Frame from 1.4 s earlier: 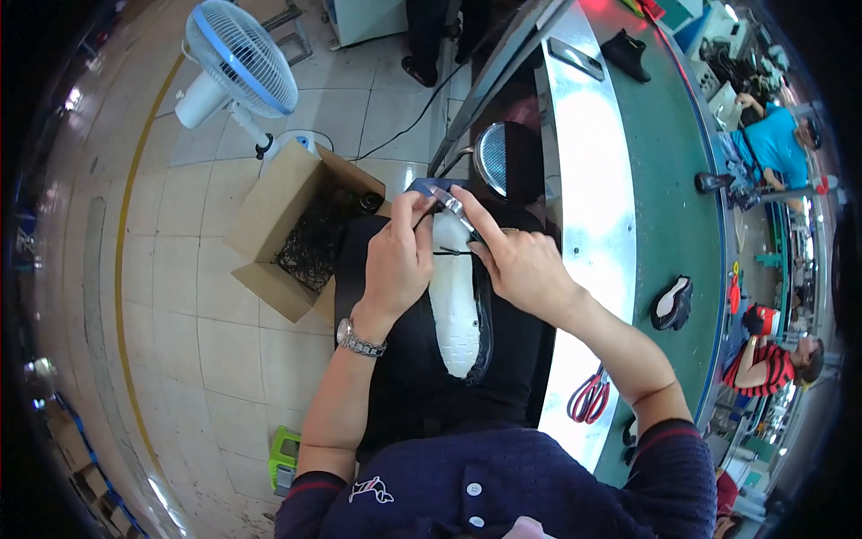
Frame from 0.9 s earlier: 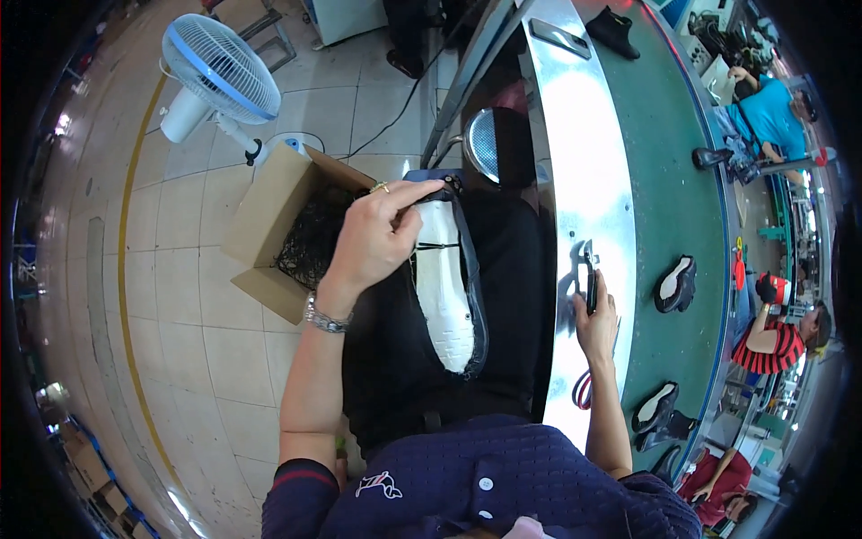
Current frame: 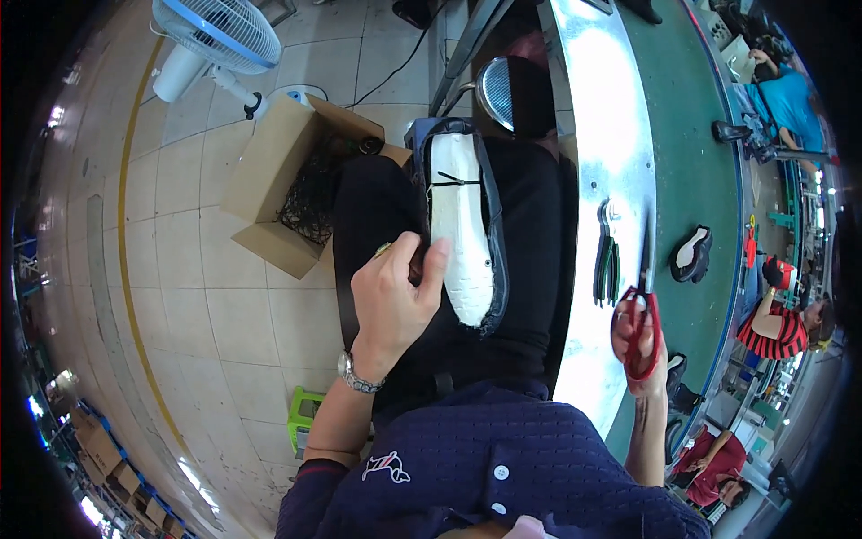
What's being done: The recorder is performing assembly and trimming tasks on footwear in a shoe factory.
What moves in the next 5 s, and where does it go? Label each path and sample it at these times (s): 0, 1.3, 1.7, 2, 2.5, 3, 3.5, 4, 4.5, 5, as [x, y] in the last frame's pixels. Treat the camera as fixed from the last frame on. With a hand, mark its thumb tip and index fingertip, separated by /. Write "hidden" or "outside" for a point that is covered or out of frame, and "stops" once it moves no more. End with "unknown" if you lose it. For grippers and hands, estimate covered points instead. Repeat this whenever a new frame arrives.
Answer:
black ankle boot with white insole: [462, 226] [471, 227] [475, 223] [475, 223] [534, 157] [538, 145] [518, 160] [516, 155] stops
green-handled lasting pliers: [606, 252] [606, 252] [606, 252] [606, 252] [613, 245] [617, 200] [601, 195] [606, 181] [641, 141] [615, 150]
red-handled scissors: [641, 307] [631, 290] [629, 295] [630, 292] [621, 307] stops
short black tie cord: [455, 182] [478, 195] [257, 193] hidden hidden hidden hidden hidden hidden hidden
left hand: [447, 246]/[419, 263] [472, 189]/[470, 180] [266, 179]/[260, 159] [292, 191]/[257, 169] [571, 163]/[556, 132] [568, 100]/[548, 104] [537, 189]/[549, 125] [539, 182]/[551, 141] [539, 171]/[551, 130] [540, 171]/[548, 130]
right hand: [645, 327]/[616, 306] [615, 300]/[621, 299] [619, 312]/[634, 303] [625, 283]/[641, 269] [613, 248]/[618, 231] [620, 216]/[610, 172] [593, 208]/[593, 166] [620, 210]/[611, 157] [614, 159]/[619, 118] [611, 159]/[613, 118]

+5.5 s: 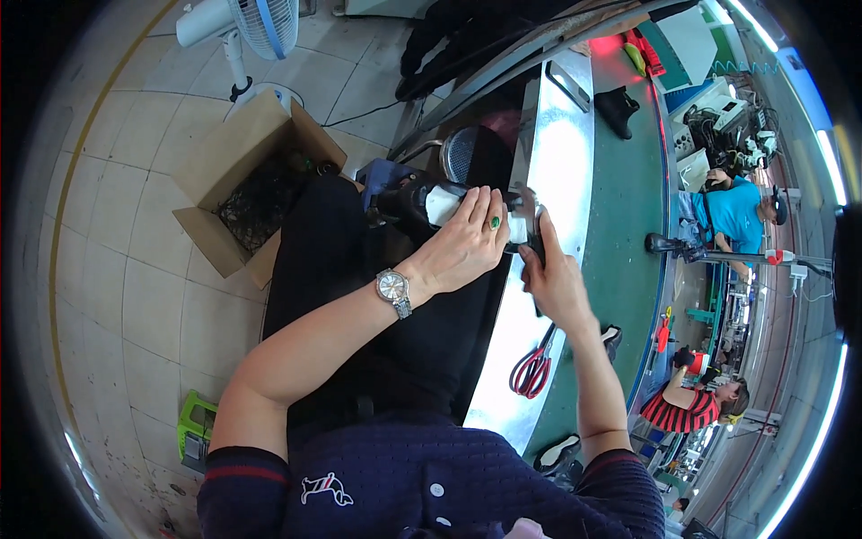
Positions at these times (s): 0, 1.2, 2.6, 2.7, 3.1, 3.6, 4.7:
black ankle boot with white insole: [461, 213] [462, 218] [477, 209] [468, 208] [487, 197] [405, 227] [418, 265]
green-handled lasting pliers: [532, 240] [551, 233] [492, 212] [493, 210] [540, 189] [488, 241] [443, 288]
left hand: [485, 234]/[498, 205] [460, 228]/[482, 192] [434, 224]/[453, 183] [433, 228]/[450, 178] [459, 204]/[465, 185] [403, 231]/[374, 212] [385, 235]/[404, 213]
right hand: [529, 247]/[549, 206] [546, 251]/[560, 205] [488, 238]/[507, 185] [487, 235]/[504, 180] [531, 194]/[538, 164] [471, 261]/[469, 219] [457, 319]/[432, 261]

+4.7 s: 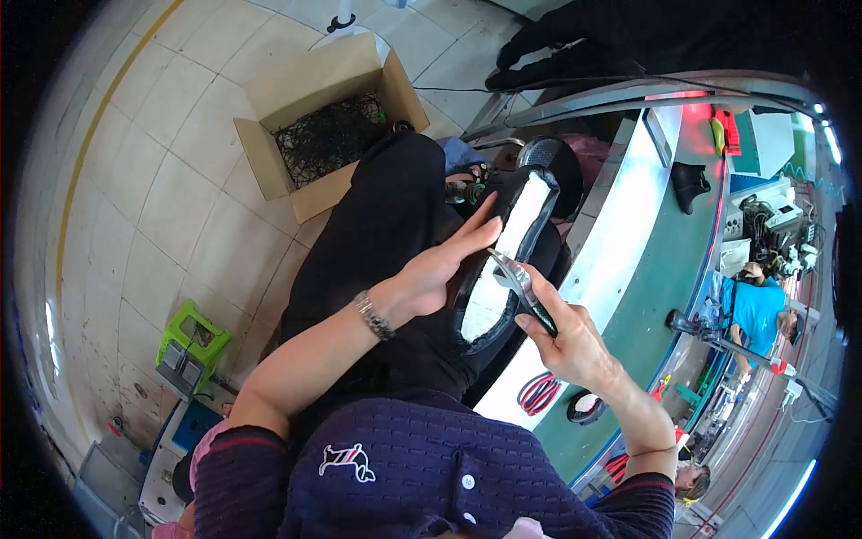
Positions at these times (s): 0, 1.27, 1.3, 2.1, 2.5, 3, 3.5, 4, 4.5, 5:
green-handled lasting pliers: [523, 290] [538, 233] [543, 233] [512, 305] [549, 265] [500, 276] [517, 273] [449, 353] [495, 301] [613, 259]
left hand: [492, 219]/[501, 203] [514, 265]/[503, 193] [513, 268]/[502, 194] [495, 257]/[492, 214] [504, 276]/[493, 210] [489, 294]/[486, 205] [477, 273]/[472, 221] [476, 346]/[477, 217] [467, 346]/[466, 225] [538, 254]/[509, 198]
right hand: [524, 323]/[524, 261] [545, 267]/[548, 203] [545, 271]/[550, 205] [547, 310]/[502, 288] [532, 294]/[518, 230] [524, 305]/[511, 242] [515, 312]/[524, 240] [506, 348]/[449, 323] [520, 312]/[493, 263] [610, 270]/[595, 239]

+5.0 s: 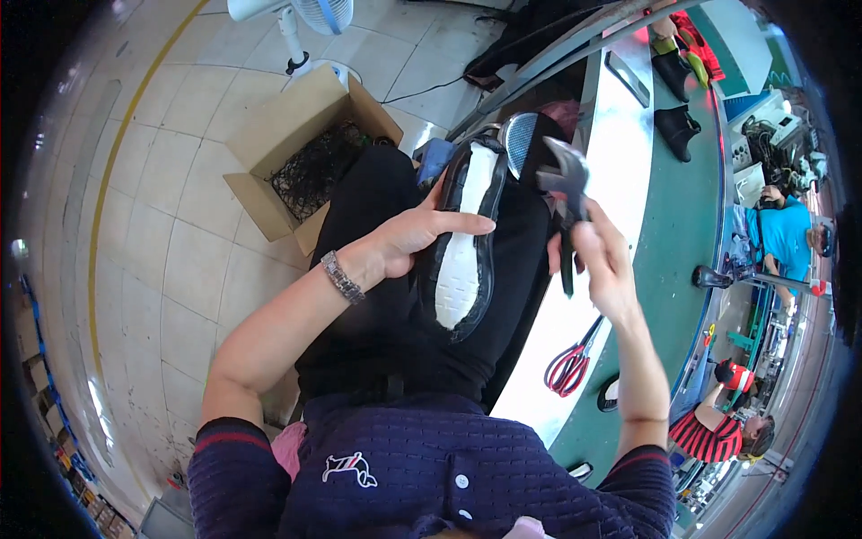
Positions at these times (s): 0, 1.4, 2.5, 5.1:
black ankle boot with white insole: [462, 243] [429, 317] [485, 232] [640, 313]
green-handled lasting pliers: [570, 209] [464, 375] [572, 327] [572, 327]
left hand: [495, 228]/[470, 181] [418, 236]/[448, 248] [472, 140]/[512, 164] unknown
right hand: [578, 223]/[558, 195] [450, 379]/[453, 381] [495, 335]/[497, 282] [540, 223]/[561, 206]

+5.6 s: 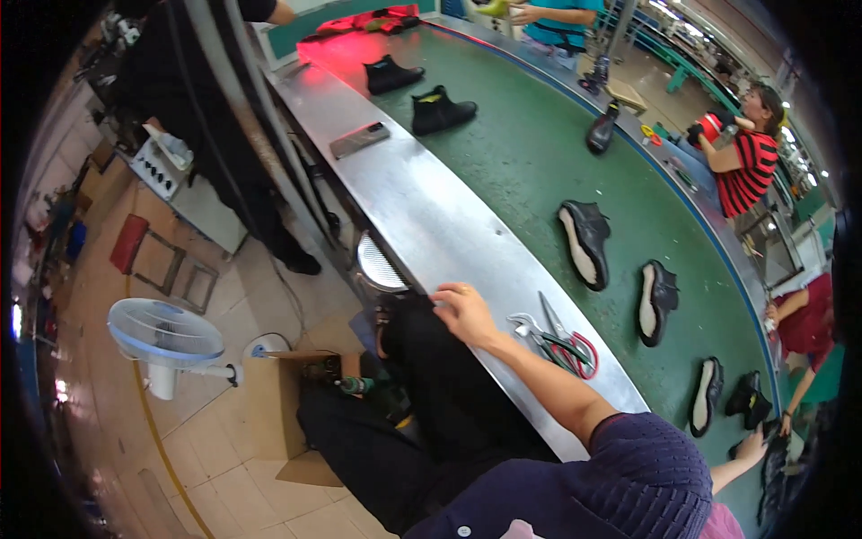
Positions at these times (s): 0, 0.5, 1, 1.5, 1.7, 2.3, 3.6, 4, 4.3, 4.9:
black ankle boot with white insole: [442, 112] [442, 112] [447, 119] [479, 140] [492, 219] [288, 445] [357, 422] [350, 422] [346, 426] [355, 423]
green-handled lasting pliers: [544, 342] [544, 342] [544, 342] [544, 342] hidden hidden [507, 360] [359, 383] [350, 381] [338, 377]
right hand: [439, 311]/[435, 298] [436, 176]/[434, 167] [433, 114]/[441, 108] [491, 94]/[491, 103] [509, 127]/[499, 116] [274, 391]/[265, 381] [504, 340]/[487, 342] [384, 398]/[364, 358] [363, 391]/[353, 358] [381, 375]/[342, 350]

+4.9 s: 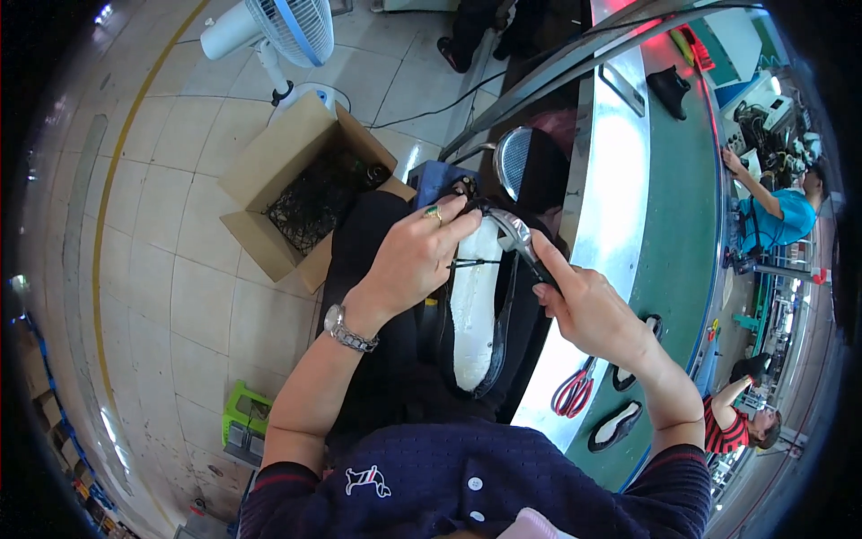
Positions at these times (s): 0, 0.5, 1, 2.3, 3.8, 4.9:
black ankle boot with white insole: [475, 299] [470, 297] [475, 299] [479, 296] [465, 291] [524, 208]
green-handled lasting pliers: [527, 251] [539, 224] [509, 226] [576, 327] [576, 327] [587, 303]
red-handled scissors: [575, 388] [575, 388] [575, 388] [576, 382] [534, 361] [570, 389]
short black tie cord: [474, 261] [474, 261] [474, 261] [474, 261] [262, 157] hidden
left hand: [445, 241]/[475, 213] [444, 236]/[469, 214] [451, 230]/[461, 211] [446, 221]/[480, 184] [341, 157]/[344, 147] [546, 184]/[546, 169]
right hand: [545, 286]/[537, 226] [542, 260]/[555, 182] [519, 258]/[523, 188] [563, 397]/[571, 391] [525, 374]/[507, 383] [566, 302]/[568, 295]

